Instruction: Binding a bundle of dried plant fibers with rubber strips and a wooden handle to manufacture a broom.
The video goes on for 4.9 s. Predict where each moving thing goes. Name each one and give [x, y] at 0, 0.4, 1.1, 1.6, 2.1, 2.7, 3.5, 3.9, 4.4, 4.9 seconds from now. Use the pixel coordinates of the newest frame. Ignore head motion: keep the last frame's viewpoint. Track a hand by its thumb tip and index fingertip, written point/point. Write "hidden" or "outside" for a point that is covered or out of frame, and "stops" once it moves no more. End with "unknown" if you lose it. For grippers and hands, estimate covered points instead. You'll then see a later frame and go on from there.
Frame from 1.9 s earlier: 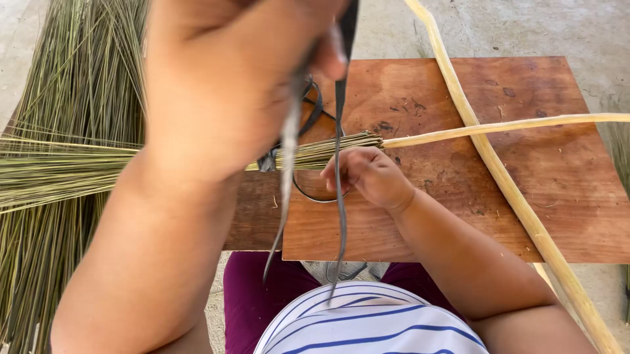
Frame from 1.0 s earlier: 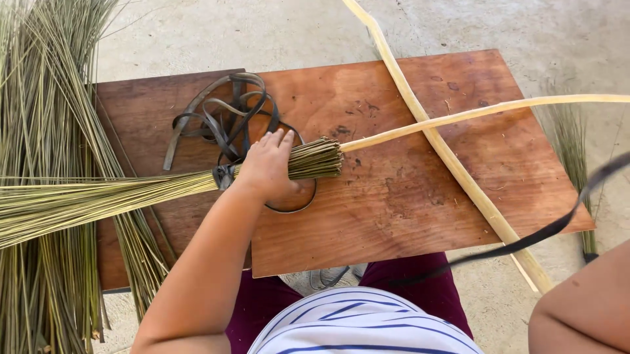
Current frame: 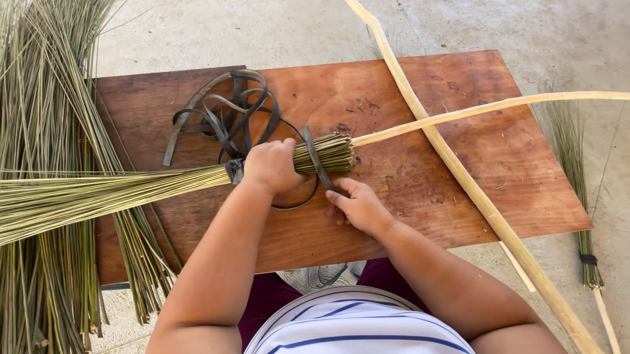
black rubber strip: [325, 180] [334, 174] [326, 199] [327, 200] [320, 193] [325, 204] [341, 181] [346, 191] [319, 206] [329, 213]
left hand: [308, 176]/[287, 151] [308, 180]/[292, 151] [319, 142]/[294, 155] [321, 158]/[306, 150] [319, 138]/[294, 153] [318, 145]/[291, 120] [311, 177]/[293, 152] [297, 159]/[292, 148] [302, 139]/[301, 129] [304, 171]/[305, 143]
right hand: [328, 194]/[326, 189] [333, 177]/[335, 176] [323, 185]/[314, 192] [324, 182]/[315, 191] [321, 198]/[310, 203] [331, 224]/[325, 233] [356, 192]/[354, 209] [363, 207]/[364, 221] [329, 242]/[339, 251] [341, 233]/[344, 246]

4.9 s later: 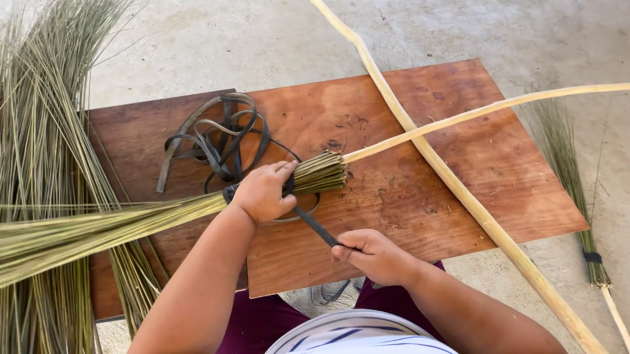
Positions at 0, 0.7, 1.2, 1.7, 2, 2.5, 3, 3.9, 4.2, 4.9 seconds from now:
fiber broom with wooden handle: [296, 178] [299, 183] [294, 143] [298, 199] [311, 254] [312, 248] [307, 240] [283, 188] [287, 190] [280, 200]
black rubber strip: [321, 231] [330, 206] [315, 215] [307, 168] [309, 173] [294, 166] [302, 158] [341, 228] [340, 232] [357, 229]
left hand: [293, 191]/[292, 163] [285, 190]/[287, 174] [284, 145]/[281, 138] [291, 211]/[281, 193] [296, 268]/[298, 243] [312, 263]/[305, 236] [290, 254]/[300, 235] [276, 217]/[280, 184] [280, 214]/[287, 177] [274, 225]/[281, 166]
right hand: [334, 251]/[338, 263] [347, 222]/[349, 243] [338, 301]/[348, 295] [305, 154]/[307, 155] [299, 129]/[303, 128] [256, 106]/[261, 116] [279, 96]/[285, 102] [288, 181]/[275, 149] [298, 192]/[291, 186] [383, 232]/[378, 227]

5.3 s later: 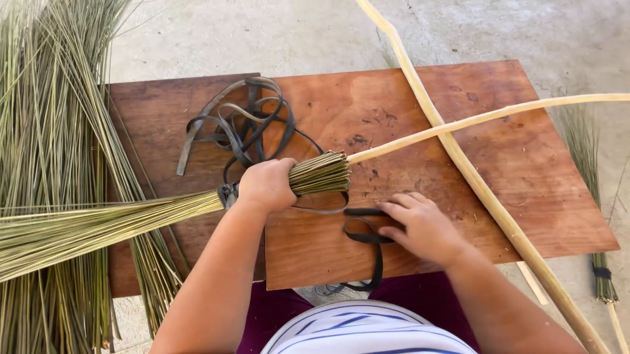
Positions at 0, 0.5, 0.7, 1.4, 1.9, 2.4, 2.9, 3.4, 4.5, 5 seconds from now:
fiber broom with wooden handle: [296, 178] [298, 178] [300, 177] [303, 178] [303, 176] [307, 168] [313, 217] [312, 190] [291, 199] [321, 193]
black rubber strip: [369, 237] [368, 238] [344, 220] [318, 236] [319, 230] [314, 201] [316, 182] [317, 152] [326, 157] [361, 205]
left hand: [290, 191]/[296, 171] [304, 200]/[293, 173] [308, 197]/[290, 174] [313, 184]/[302, 173] [322, 170]/[293, 175] [324, 149]/[293, 170] [332, 198]/[299, 207] [324, 173]/[316, 174] [329, 177]/[312, 168] [330, 181]/[315, 186]
right hand: [385, 230]/[382, 202] [380, 209]/[383, 204] [340, 199]/[341, 196] [314, 190]/[315, 191] [313, 188]/[314, 190] [312, 222]/[306, 229] [313, 163]/[315, 153] [311, 140]/[322, 132] [263, 182]/[254, 192] [336, 154]/[318, 155]

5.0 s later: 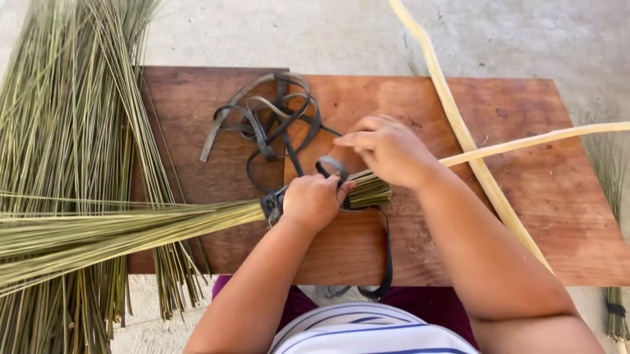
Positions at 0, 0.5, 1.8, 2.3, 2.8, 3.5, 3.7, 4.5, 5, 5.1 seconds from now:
fiber broom with wooden handle: [341, 194] [342, 189] [341, 189] [326, 154] [319, 140] [335, 159] [339, 166] [336, 160] stops
black rubber strip: [379, 210] [381, 207] [337, 92] [377, 97] [319, 204] [342, 159] [348, 161] [339, 163] [345, 159] [345, 159]
left hand: [351, 183]/[334, 186] [352, 183]/[334, 183] [342, 176]/[330, 184] [319, 136]/[312, 154] [312, 123]/[305, 139] [338, 133]/[323, 152] [343, 145]/[330, 163] [335, 171]/[330, 135] [349, 174]/[331, 137] [348, 175]/[328, 144]
right hand: [361, 157]/[342, 155] [333, 171]/[336, 159] unknown

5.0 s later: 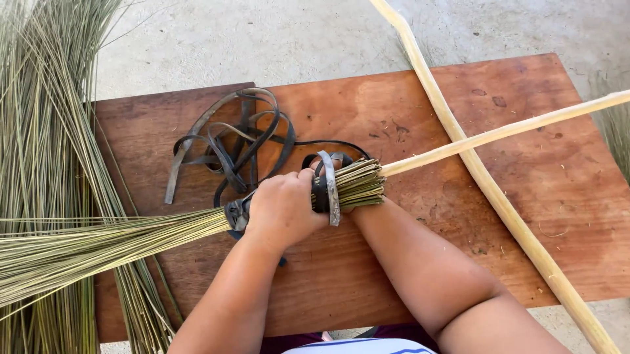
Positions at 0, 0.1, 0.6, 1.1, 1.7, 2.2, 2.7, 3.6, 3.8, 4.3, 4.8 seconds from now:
fiber broom with wooden handle: [317, 194] [317, 193] [311, 190] [284, 164] [272, 184] [332, 288] [354, 298] [328, 276] [317, 245] [304, 219] [301, 216]
black rubber strip: [331, 187] [331, 186] [323, 193] [329, 216] [367, 217] [337, 273] [302, 245] [311, 266] [314, 271] [320, 285] [312, 238]
left hand: [334, 214]/[310, 172] [334, 214]/[308, 180] [320, 211]/[302, 175] [303, 184]/[272, 165] [287, 203]/[255, 185] [338, 305]/[319, 265] [344, 300]/[339, 272] [336, 287]/[319, 268] [331, 262]/[305, 243] [305, 221]/[294, 210] [299, 220]/[296, 208]
right hand: [331, 234]/[332, 228] [315, 221]/[316, 215] [291, 212]/[293, 206] [346, 293]/[347, 289] [553, 173]/[600, 157] [295, 245]/[330, 252] [295, 229]/[296, 231] unknown

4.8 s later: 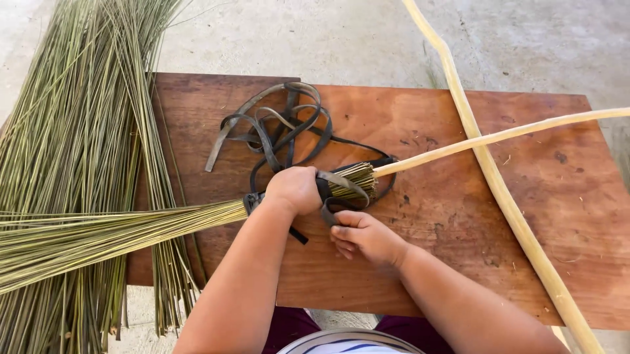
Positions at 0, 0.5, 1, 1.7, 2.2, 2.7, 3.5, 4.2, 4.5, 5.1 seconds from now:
fiber broom with wooden handle: [320, 189] [321, 190] [320, 190] [321, 188] [321, 182] [327, 189] [361, 252] [342, 236] [337, 226] [344, 222]
black rubber strip: [329, 206] [344, 198] [366, 222] [376, 245] [405, 244] [364, 244] [397, 292] [323, 171] [343, 176] [385, 189]
left hand: [318, 191]/[316, 181] [327, 226]/[315, 186] [347, 180]/[309, 193] [338, 215]/[321, 181] [333, 210]/[316, 181] [335, 215]/[318, 183] [359, 253]/[358, 238] [351, 252]/[337, 212] [347, 247]/[326, 201] [353, 245]/[342, 213]
right hand: [333, 228]/[338, 236] [351, 209]/[353, 218] [373, 241]/[370, 255] [420, 261]/[408, 279] [510, 253]/[490, 254] [406, 186]/[403, 164] [314, 238]/[277, 230] [312, 132]/[306, 130] [346, 120]/[341, 115] [402, 160]/[408, 147]

